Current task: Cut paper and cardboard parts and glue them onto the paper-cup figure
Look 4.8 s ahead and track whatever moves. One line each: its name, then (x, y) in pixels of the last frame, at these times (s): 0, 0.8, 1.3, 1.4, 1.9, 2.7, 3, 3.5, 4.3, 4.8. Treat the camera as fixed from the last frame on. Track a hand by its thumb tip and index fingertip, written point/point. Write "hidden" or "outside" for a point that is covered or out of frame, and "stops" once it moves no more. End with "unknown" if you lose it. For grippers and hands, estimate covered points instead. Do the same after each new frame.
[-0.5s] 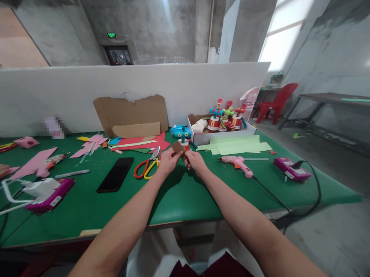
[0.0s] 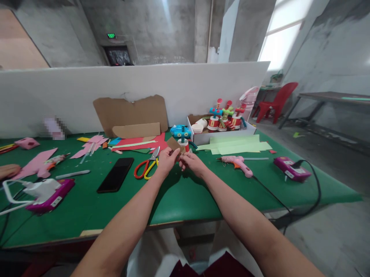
small brown cardboard piece: (175, 145) (175, 147) (175, 146) (175, 146) (181, 150) (181, 149) (174, 146) (175, 146) (174, 145) (177, 148)
right hand: (178, 157)/(180, 161) (178, 154)/(181, 161) (179, 155)/(181, 159) (179, 155)/(182, 159) (182, 154)/(184, 159) (186, 153)/(186, 158) (181, 155)/(181, 159) stops

